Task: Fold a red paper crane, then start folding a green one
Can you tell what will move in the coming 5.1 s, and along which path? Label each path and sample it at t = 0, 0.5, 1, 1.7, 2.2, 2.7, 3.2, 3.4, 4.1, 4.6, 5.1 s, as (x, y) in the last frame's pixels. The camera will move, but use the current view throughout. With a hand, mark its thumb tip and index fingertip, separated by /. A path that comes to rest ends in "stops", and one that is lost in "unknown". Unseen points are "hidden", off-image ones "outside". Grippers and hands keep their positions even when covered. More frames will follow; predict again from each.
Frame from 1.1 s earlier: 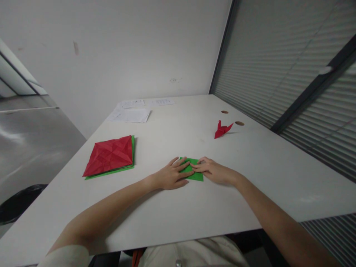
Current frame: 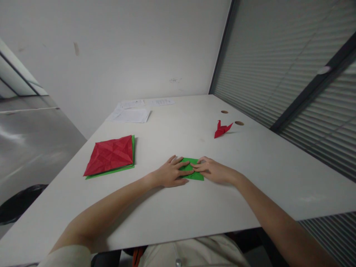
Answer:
folded green origami paper: (191, 168) (191, 169) (190, 168) (193, 170) (193, 170) (190, 169) (190, 169) (190, 169) (190, 169) (190, 168) (183, 161)
left hand: (187, 183)/(194, 171) (187, 182)/(194, 172) (188, 182)/(194, 173) (187, 182)/(195, 173) (187, 182)/(194, 172) (188, 180)/(189, 173) (188, 179)/(190, 174) (188, 179)/(191, 173) (189, 181)/(190, 174) (190, 186)/(189, 173) (180, 169)/(189, 164)
right hand: (198, 172)/(190, 172) (198, 169)/(191, 172) (187, 174)/(188, 165) (200, 185)/(199, 168) (196, 191)/(193, 174) (197, 166)/(189, 165) (196, 170)/(189, 167) (196, 170)/(189, 167) (199, 166)/(188, 164) (197, 165)/(190, 163) (196, 163)/(192, 161)

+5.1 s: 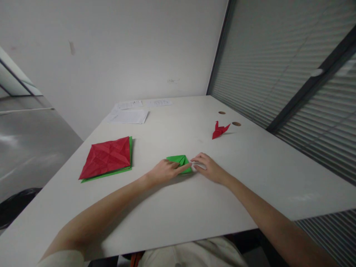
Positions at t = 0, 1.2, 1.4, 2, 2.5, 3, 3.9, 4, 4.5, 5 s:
folded green origami paper: (180, 163) (190, 172) (190, 171) (189, 172) (188, 175) (188, 178) stops
left hand: (178, 171)/(187, 166) (189, 187)/(191, 175) (192, 190)/(190, 171) (189, 183)/(188, 171) (181, 170)/(186, 164) (178, 168)/(179, 169) (175, 168)/(174, 170) (174, 169)/(173, 171) (177, 170)/(177, 168) (177, 171)/(174, 172)
right hand: (194, 165)/(190, 163) (192, 166)/(190, 150) (193, 166)/(191, 159) (195, 169)/(185, 167) (190, 167)/(186, 168) (188, 171)/(186, 173) (186, 169)/(184, 168) (186, 169)/(184, 170) (186, 172)/(186, 175) (191, 179)/(188, 179)

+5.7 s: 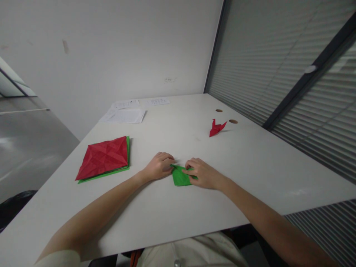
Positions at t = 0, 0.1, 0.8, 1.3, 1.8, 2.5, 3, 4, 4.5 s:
folded green origami paper: (184, 177) (184, 176) (184, 175) (185, 175) (185, 175) (193, 168) (184, 164) (179, 163) (178, 160)
left hand: (174, 169)/(177, 164) (177, 170)/(180, 166) (178, 173)/(182, 170) (181, 175)/(182, 173) (182, 177)/(183, 172) (179, 175)/(188, 169) (176, 173)/(180, 171) (178, 174)/(180, 174) (177, 173)/(183, 171)
right hand: (189, 177)/(183, 175) (189, 176)/(183, 174) (191, 177)/(184, 171) (186, 185)/(183, 169) (187, 181)/(189, 171) (190, 164)/(185, 158) (195, 171)/(186, 162) (182, 160)/(183, 162) (179, 158)/(175, 153)

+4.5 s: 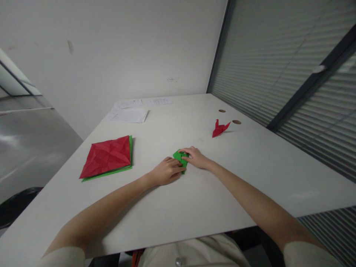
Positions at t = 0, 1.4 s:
right hand: (182, 158)/(178, 153) (188, 163)/(187, 162)

